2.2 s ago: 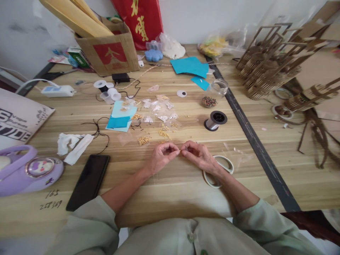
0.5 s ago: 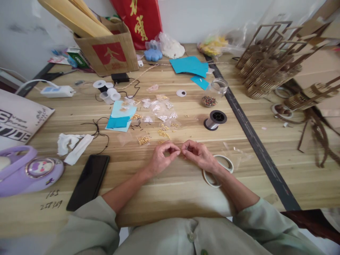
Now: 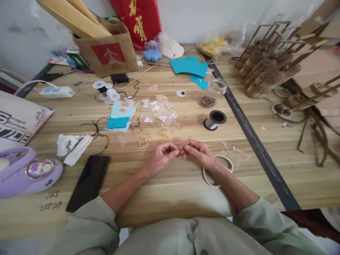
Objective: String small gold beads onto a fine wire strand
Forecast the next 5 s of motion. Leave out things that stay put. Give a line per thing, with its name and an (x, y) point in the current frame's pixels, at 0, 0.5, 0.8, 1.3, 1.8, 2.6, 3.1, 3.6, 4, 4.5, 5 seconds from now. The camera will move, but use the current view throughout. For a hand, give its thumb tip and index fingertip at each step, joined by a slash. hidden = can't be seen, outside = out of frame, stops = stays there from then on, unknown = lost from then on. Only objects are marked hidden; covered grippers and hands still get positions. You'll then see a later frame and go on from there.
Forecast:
left hand: (180, 152)/(178, 153) (178, 150)/(176, 151) (178, 148)/(175, 150) (176, 148)/(173, 150) (178, 151)/(177, 153) (178, 150)/(177, 151) (178, 148)/(180, 150) (174, 145)/(180, 149) (175, 146)/(180, 150) (180, 152)/(179, 153) (179, 152)/(177, 154)
right hand: (185, 147)/(182, 151) (187, 148)/(183, 143) (186, 146)/(185, 144) (182, 150)/(180, 149) (180, 151)/(180, 152) stops

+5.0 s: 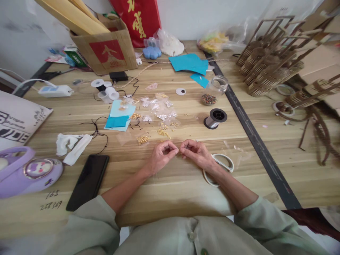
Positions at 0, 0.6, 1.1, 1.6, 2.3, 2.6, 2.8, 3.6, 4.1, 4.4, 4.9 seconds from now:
right hand: (181, 149)/(181, 152) (183, 155)/(183, 157) (182, 156)/(182, 157) (182, 156)/(182, 157) (182, 154)/(182, 156) (180, 151)/(180, 151) stops

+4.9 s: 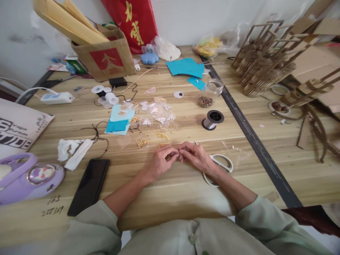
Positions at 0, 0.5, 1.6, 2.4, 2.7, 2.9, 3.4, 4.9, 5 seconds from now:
fine wire strand with gold beads: (178, 152) (179, 152) (178, 151) (179, 151) (179, 151) (177, 149) (172, 144) (173, 149) (173, 149)
left hand: (178, 154)/(180, 157) (179, 155)/(181, 158) (177, 153)/(178, 154) (178, 153)/(180, 154) (178, 153)/(179, 154) (176, 151)/(177, 151) (170, 146)/(172, 147) (171, 150)/(172, 149) (172, 151)/(172, 150)
right hand: (180, 152)/(179, 154) (181, 153)/(181, 154) (181, 153)/(177, 143) (181, 152)/(181, 150) (181, 149)/(182, 151) (186, 144)/(186, 146) (196, 135)/(196, 138) (180, 159)/(178, 156) (180, 157)/(179, 159)

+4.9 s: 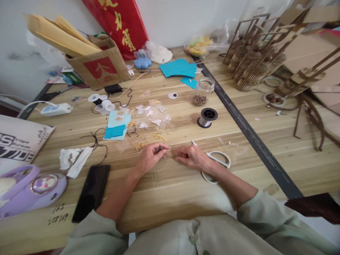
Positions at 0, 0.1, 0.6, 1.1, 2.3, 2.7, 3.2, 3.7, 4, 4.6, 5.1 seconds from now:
fine wire strand with gold beads: (170, 150) (170, 150) (171, 152) (171, 151) (172, 153) (175, 154) (176, 156) (175, 157) (174, 156) (173, 152) (173, 153)
left hand: (168, 151)/(169, 150) (168, 152)/(169, 151) (171, 155)/(169, 153) (170, 154)/(171, 155) (172, 154)/(173, 155) (174, 155)/(175, 155) (177, 159)/(176, 159) (175, 157)/(175, 158) (174, 156)/(173, 156) stops
right hand: (177, 159)/(175, 156) (177, 158)/(176, 159) (177, 151)/(177, 155) (177, 149)/(178, 154) (176, 149)/(177, 154) (177, 149)/(177, 153) (177, 149)/(176, 154) (178, 149)/(177, 152) (179, 148)/(179, 151) (180, 146)/(181, 150) (178, 150)/(178, 152)

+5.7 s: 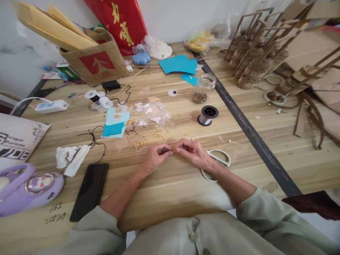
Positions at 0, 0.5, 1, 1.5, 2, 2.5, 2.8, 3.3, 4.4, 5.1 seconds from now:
left hand: (175, 153)/(173, 152) (170, 148)/(168, 148) (169, 146)/(167, 146) (170, 148)/(168, 149) (169, 148)/(168, 149) (174, 155)/(172, 155) (173, 157)/(175, 158) (174, 155)/(174, 156) (173, 152)/(172, 152) (171, 150)/(170, 151)
right hand: (176, 150)/(176, 152) (174, 156)/(175, 158) (173, 156)/(174, 162) (174, 156)/(171, 159) (181, 144)/(179, 139) (175, 153)/(171, 152) (175, 152)/(168, 150) (175, 155)/(172, 154) (176, 148)/(174, 150) (175, 150)/(172, 144)

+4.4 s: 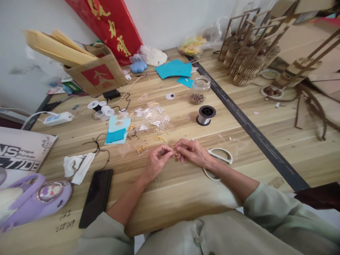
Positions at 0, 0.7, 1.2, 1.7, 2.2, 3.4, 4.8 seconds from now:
left hand: (174, 153)/(173, 153) (172, 152)/(172, 152) (174, 152)/(172, 153) (175, 152)/(172, 154) (175, 153)/(173, 154) (173, 151)/(170, 151) (177, 159)/(175, 159)
right hand: (177, 149)/(175, 151) (176, 152)/(172, 146) (175, 158)/(178, 153) (177, 154)/(175, 152) (177, 152)/(177, 152) (173, 156)/(175, 159) (176, 157)/(174, 161)

